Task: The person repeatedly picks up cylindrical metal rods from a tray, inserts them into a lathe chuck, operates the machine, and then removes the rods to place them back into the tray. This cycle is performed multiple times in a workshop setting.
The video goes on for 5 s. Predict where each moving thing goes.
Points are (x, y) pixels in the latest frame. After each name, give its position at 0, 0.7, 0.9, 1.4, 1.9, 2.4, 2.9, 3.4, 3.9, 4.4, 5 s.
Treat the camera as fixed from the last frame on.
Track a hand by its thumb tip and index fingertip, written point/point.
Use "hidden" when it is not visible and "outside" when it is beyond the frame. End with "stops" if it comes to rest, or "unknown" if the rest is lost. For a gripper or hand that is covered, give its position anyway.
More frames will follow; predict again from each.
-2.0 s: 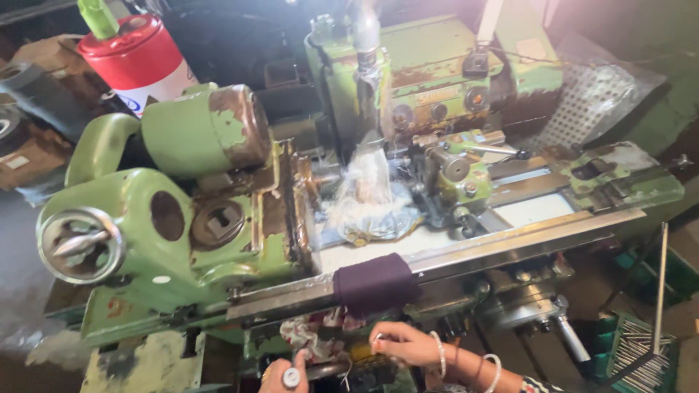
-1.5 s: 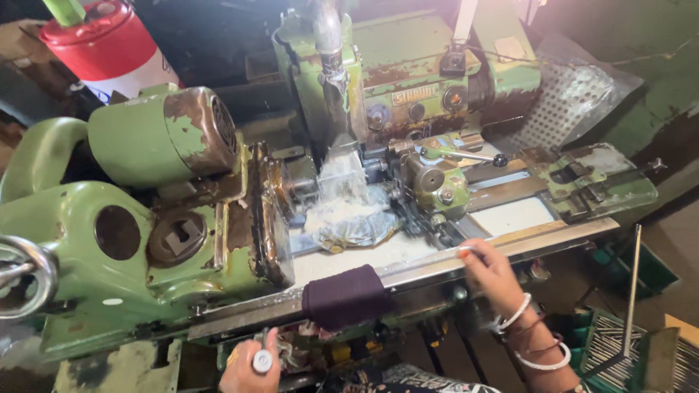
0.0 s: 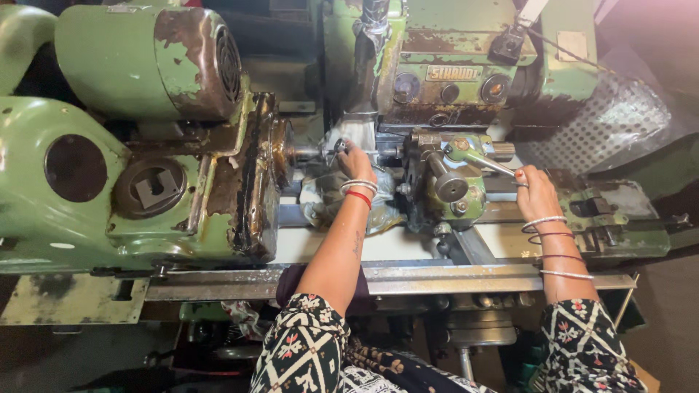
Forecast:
steel rod: (355, 152) (355, 152) (355, 152) (355, 152) (353, 158) (351, 164) (350, 169) (350, 170) (281, 213) (157, 291) outside
metal drive dog clamp: (342, 146) (339, 146) (338, 147) (337, 146) (331, 147) (323, 156) (321, 155) (322, 155) (320, 158) (320, 158) hidden
metal drive dog clamp: (322, 152) (322, 152) (322, 152) (322, 152) hidden hidden hidden hidden hidden (126, 270) (197, 382)
left hand: (344, 137)/(346, 140) (342, 137)/(346, 142) (341, 139)/(345, 144) (342, 138)/(345, 143) (337, 132)/(345, 141) (327, 140)/(333, 146) (321, 139)/(332, 139) (321, 138)/(333, 139) (392, 174)/(375, 166) (120, 284)/(121, 268) (200, 387)/(185, 384)
right hand: (522, 176)/(519, 174) (521, 176)/(519, 173) (521, 178)/(519, 175) (521, 176)/(520, 175) (519, 186)/(514, 182) (524, 174)/(519, 169) (509, 195)/(511, 191) (528, 186)/(522, 170) (574, 289)/(583, 285) (455, 326)/(461, 324) (234, 349)/(234, 355)

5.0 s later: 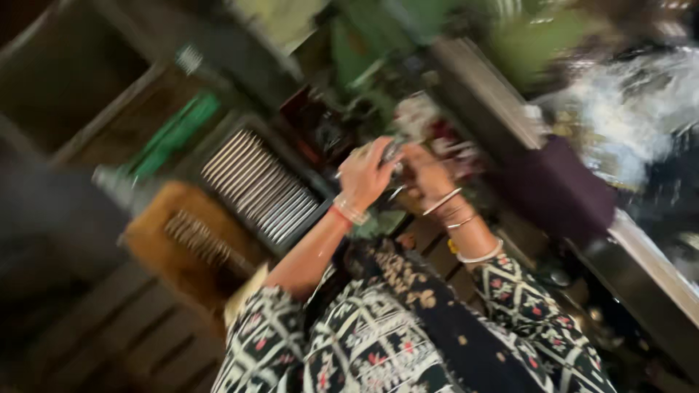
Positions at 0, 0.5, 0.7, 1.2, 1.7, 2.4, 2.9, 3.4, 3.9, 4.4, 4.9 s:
steel rod: (366, 164) (321, 173) (326, 180) (341, 166) (252, 180) (252, 180) (252, 180) (252, 180) (252, 180) (252, 180) hidden
steel rod: hidden hidden hidden hidden hidden hidden (211, 257) (326, 169) (353, 182) (332, 159) (361, 173)
metal drive dog clamp: (393, 151) (350, 182) (344, 167) (384, 138) (447, 158) (419, 156) (415, 158) (364, 150) (354, 151) (369, 158) (399, 189)
left hand: (396, 157)/(390, 144) (344, 176)/(345, 165) (347, 171)/(335, 154) (347, 170)/(338, 164) (215, 188)/(217, 184) (212, 243)/(210, 238) (229, 253)/(222, 251) (329, 165)/(332, 157) (357, 152)/(358, 146) (378, 160)/(364, 147) (403, 187)/(396, 176)
right hand: (410, 152)/(406, 156) (362, 171)/(362, 181) (365, 164)/(359, 170) (401, 144)/(398, 144) (459, 167)/(457, 174) (435, 163)/(431, 169) (430, 165)/(428, 172) (379, 158)/(375, 165) (384, 148)/(380, 160) (390, 158)/(391, 187) (424, 182)/(405, 196)

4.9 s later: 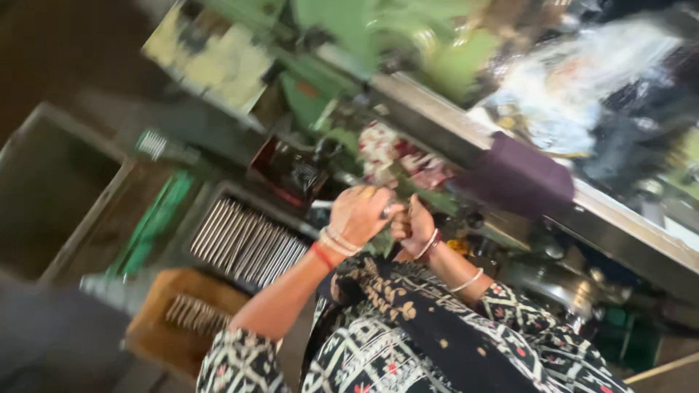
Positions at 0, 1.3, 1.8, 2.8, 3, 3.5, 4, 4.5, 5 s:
steel rod: hidden (614, 50) (614, 50) (614, 50) (614, 50) (614, 50) (599, 61) (585, 71) (592, 68)
steel rod: (349, 207) (635, 55) (628, 48) (617, 45) (621, 44) (621, 44) (637, 51) (608, 50) (617, 48)
metal drive dog clamp: (388, 211) (640, 40) (632, 32) (620, 30) (627, 28) (625, 29) (620, 25) (589, 33) (592, 31)
left hand: (391, 209)/(382, 201) (640, 30)/(626, 43) (631, 25)/(621, 34) (620, 24)/(603, 39) (626, 23)/(607, 38) (625, 25)/(613, 37) (627, 16)/(612, 33) (596, 19)/(589, 30) (592, 12)/(593, 21)
right hand: (408, 197)/(395, 215) outside outside outside outside outside outside outside outside

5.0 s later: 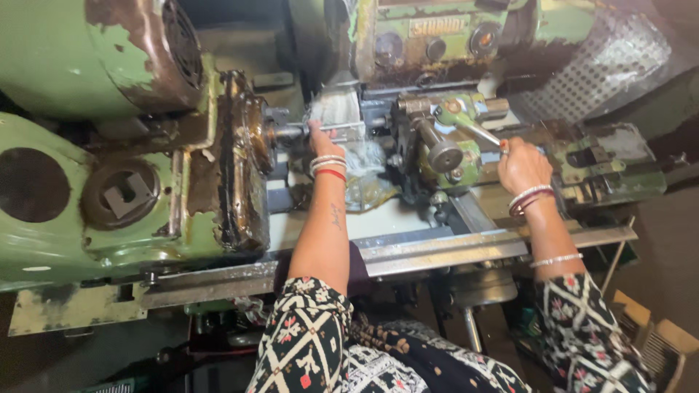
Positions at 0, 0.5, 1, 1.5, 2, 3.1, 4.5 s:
steel rod: (341, 140) (340, 143) (339, 147) (178, 354) outside outside outside
metal drive dog clamp: hidden hidden hidden (166, 364) outside outside (261, 322)
left hand: (302, 113)/(314, 111) (342, 115)/(341, 121) (356, 154)/(340, 138) (182, 351)/(170, 360) outside outside outside
right hand: (507, 145)/(512, 147) (663, 169)/(658, 160) (559, 251)/(561, 243) (328, 322)/(329, 319) (207, 381)/(217, 386) outside (280, 308)/(283, 313)

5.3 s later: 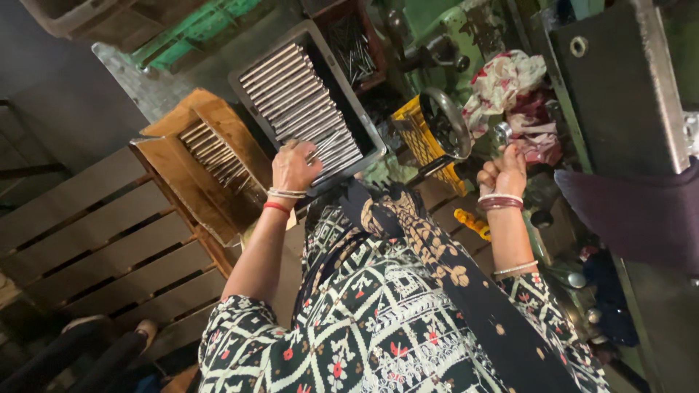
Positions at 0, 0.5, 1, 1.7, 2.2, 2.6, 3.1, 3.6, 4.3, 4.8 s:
steel rod: hidden hidden hidden hidden hidden hidden hidden hidden (243, 193) (405, 156)
metal drive dog clamp: (502, 133) (505, 148) (505, 144) (496, 143) (480, 158) (466, 213) (491, 226) (480, 194) (475, 181) (449, 146)
left hand: (314, 155)/(312, 147) (280, 107)/(281, 106) (341, 114)/(337, 96) (294, 116)/(266, 97) (324, 118)/(297, 87) (311, 119)/(286, 89) (324, 121)/(301, 96) (245, 188)/(241, 185) (263, 185)/(253, 185) (415, 160)/(420, 141)
right hand: (514, 145)/(506, 150) (516, 161)/(510, 165) (515, 158)/(510, 160) (508, 156)/(500, 161) (489, 171)/(485, 175) (477, 224)/(468, 226) (498, 236)/(492, 239) (494, 203)/(488, 208) (489, 189)/(485, 194) (459, 159)/(455, 165)

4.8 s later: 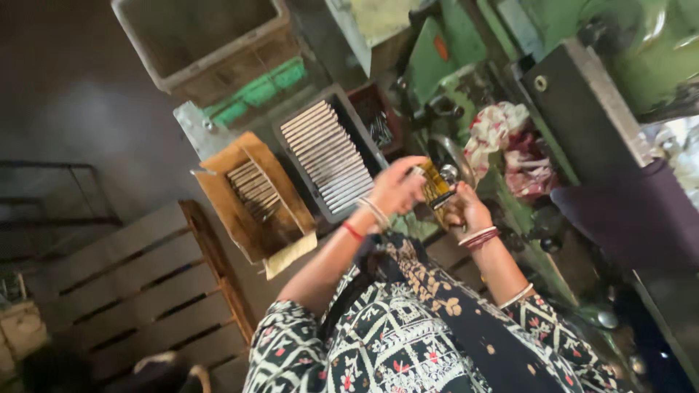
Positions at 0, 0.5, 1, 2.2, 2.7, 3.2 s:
steel rod: (408, 178) (455, 199) (494, 215) (365, 219) (330, 180) hidden
metal drive dog clamp: (449, 174) (478, 169) (511, 231) (374, 218) (334, 182) hidden
left hand: (417, 180)/(421, 166) (475, 177)/(478, 161) (527, 242)/(528, 226) (373, 216)/(371, 212) (340, 185)/(338, 174) (470, 117)/(476, 94)
right hand: (459, 185)/(456, 190) (495, 179)/(483, 183) (503, 228)/(497, 244) (623, 284)/(616, 286) (598, 331)/(592, 317) outside

